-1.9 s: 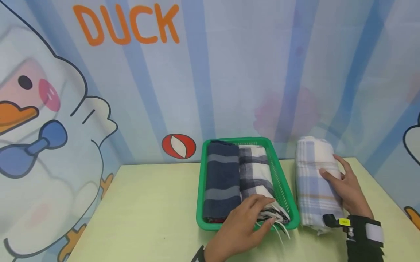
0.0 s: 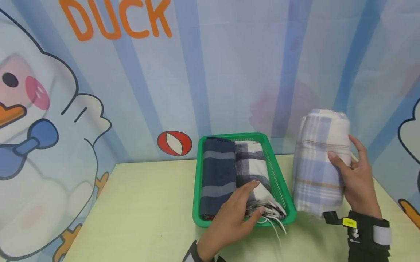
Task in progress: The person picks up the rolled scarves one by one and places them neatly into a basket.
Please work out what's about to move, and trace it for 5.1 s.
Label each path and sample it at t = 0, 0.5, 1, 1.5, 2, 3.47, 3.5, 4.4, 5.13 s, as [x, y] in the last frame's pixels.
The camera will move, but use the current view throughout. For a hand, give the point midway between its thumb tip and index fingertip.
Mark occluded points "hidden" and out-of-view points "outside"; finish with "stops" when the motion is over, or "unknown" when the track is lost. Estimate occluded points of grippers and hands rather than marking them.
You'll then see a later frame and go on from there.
light blue and white plaid rolled scarf: [321, 163] [328, 158] [324, 155] [313, 156] [300, 159] [276, 163] [276, 163] [267, 163] [259, 168]
right hand: [330, 146] [340, 144] [338, 142] [327, 142] [314, 142] [290, 144] [289, 144] [278, 149] [266, 155]

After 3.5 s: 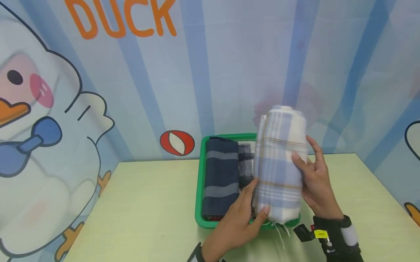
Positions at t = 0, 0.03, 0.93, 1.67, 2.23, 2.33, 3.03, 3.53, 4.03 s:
light blue and white plaid rolled scarf: [280, 164] [280, 165] [271, 164] [263, 169] [259, 173] [259, 173] [259, 177] stops
left hand: [258, 186] [258, 186] [253, 183] [245, 181] [241, 178] [240, 178] [247, 187] [264, 202] [262, 209]
right hand: [294, 145] [294, 145] [282, 150] [270, 156] [265, 158] [264, 159] [261, 162] [261, 168] [255, 166]

